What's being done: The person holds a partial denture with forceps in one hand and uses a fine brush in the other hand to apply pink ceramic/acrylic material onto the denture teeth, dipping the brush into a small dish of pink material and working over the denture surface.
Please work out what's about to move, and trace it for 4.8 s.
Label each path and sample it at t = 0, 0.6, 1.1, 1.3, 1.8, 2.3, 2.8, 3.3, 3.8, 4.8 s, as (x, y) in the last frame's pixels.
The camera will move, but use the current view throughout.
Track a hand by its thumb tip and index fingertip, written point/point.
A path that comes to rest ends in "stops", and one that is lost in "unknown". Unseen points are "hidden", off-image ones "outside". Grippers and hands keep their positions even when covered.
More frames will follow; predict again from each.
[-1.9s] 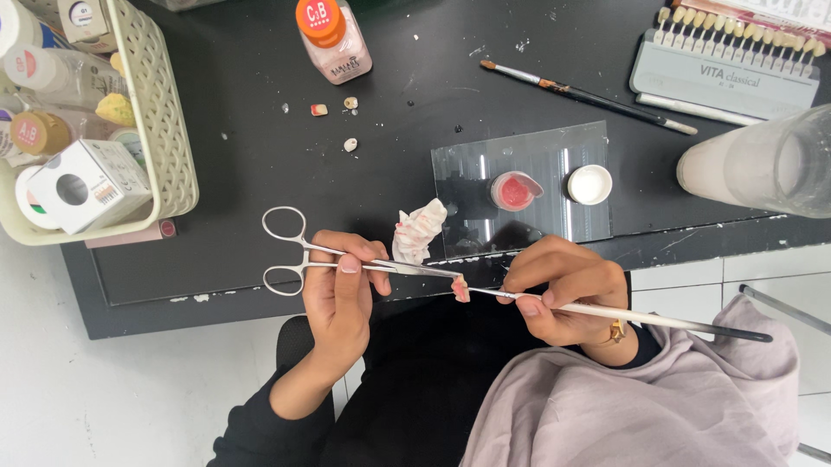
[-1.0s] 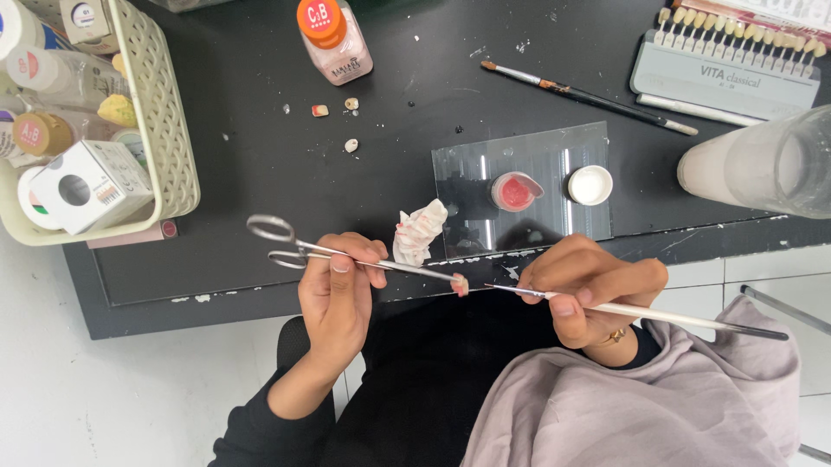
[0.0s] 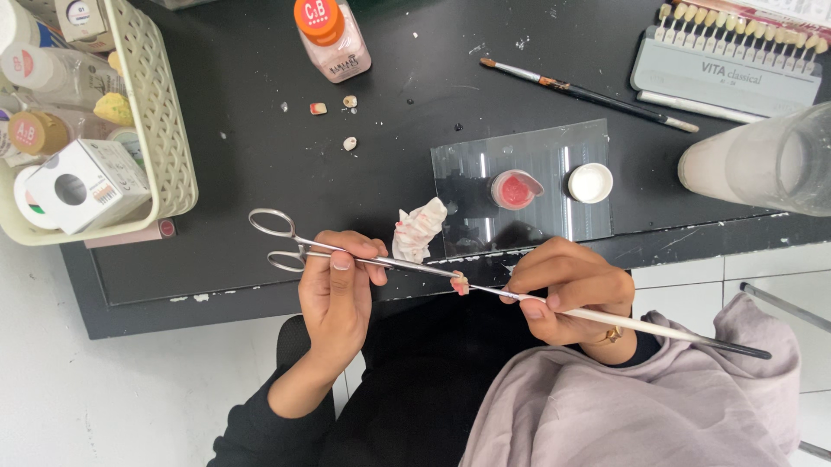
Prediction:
fine white brush with black end: (619, 322) (619, 322) (619, 320) (621, 317) (622, 315) (619, 315) (618, 316) (622, 315) (617, 316) (627, 288)
right hand: (524, 297)/(559, 289) (523, 300)/(555, 295) (522, 300)/(554, 294) (524, 298)/(557, 291) (525, 296)/(560, 290) (521, 297)/(557, 290) (519, 299)/(554, 292) (528, 296)/(562, 288) (519, 299)/(552, 291) (564, 255)/(605, 250)

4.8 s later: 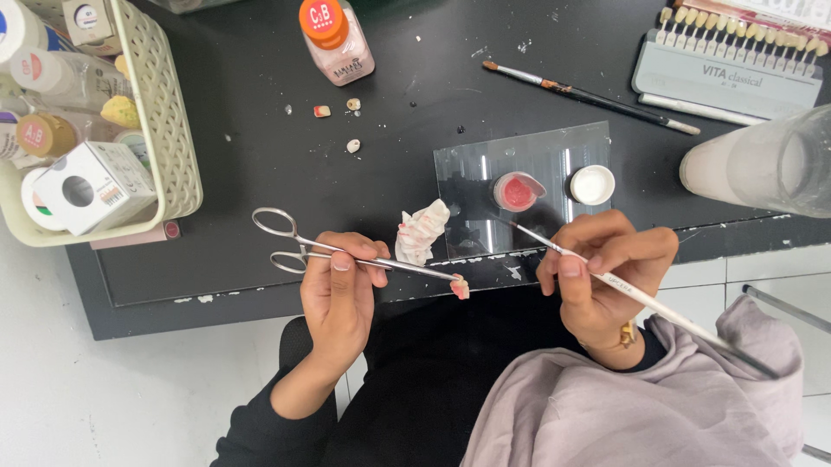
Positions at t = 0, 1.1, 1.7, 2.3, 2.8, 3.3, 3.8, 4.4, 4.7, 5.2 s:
fine white brush with black end: (630, 291) (675, 284) (619, 315) (618, 315) (618, 311) stops
right hand: (566, 257)/(608, 252) (590, 230)/(632, 233) (535, 301)/(570, 294) (530, 300)/(565, 293) (530, 297)/(565, 290) stops

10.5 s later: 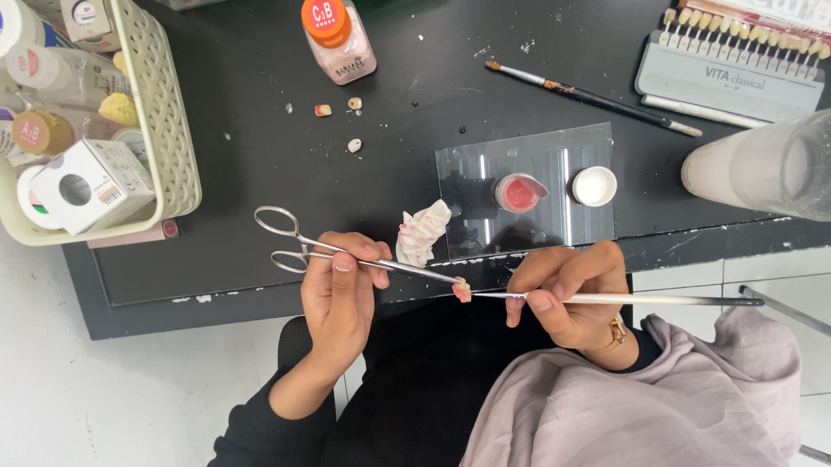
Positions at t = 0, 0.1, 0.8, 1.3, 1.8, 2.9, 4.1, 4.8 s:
fine white brush with black end: (617, 298) (615, 300) (617, 298) (616, 300) (618, 298) (616, 299) (684, 293) (672, 269)
right hand: (534, 288)/(565, 279) (531, 288)/(561, 279) (535, 291)/(562, 282) (534, 290)/(561, 282) (534, 290)/(563, 281) (531, 289)/(559, 279) (602, 253)/(639, 249) (586, 217)/(619, 224)

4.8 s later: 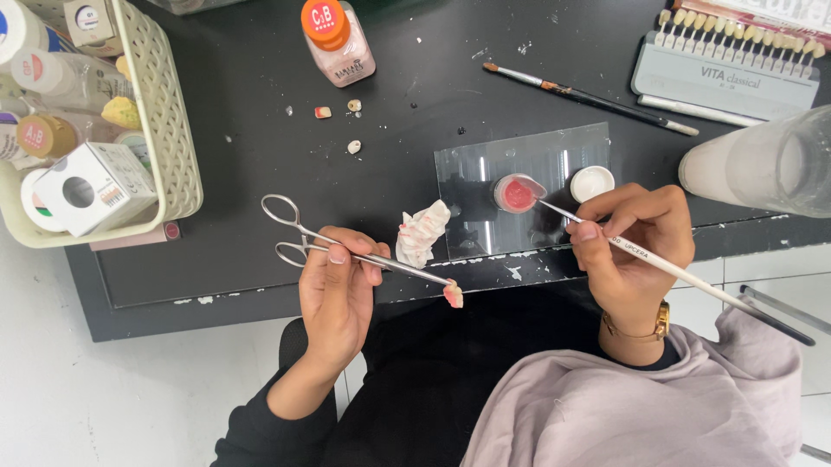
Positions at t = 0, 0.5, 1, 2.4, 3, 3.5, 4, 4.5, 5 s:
fine white brush with black end: (670, 267) (650, 282) (653, 285) (626, 288) stops
right hand: (584, 217)/(617, 224) (575, 231)/(604, 233) (572, 232)/(598, 233) (548, 285)/(581, 269) (537, 293)/(564, 274) (537, 298)/(564, 275) (544, 289)/(573, 268) stops

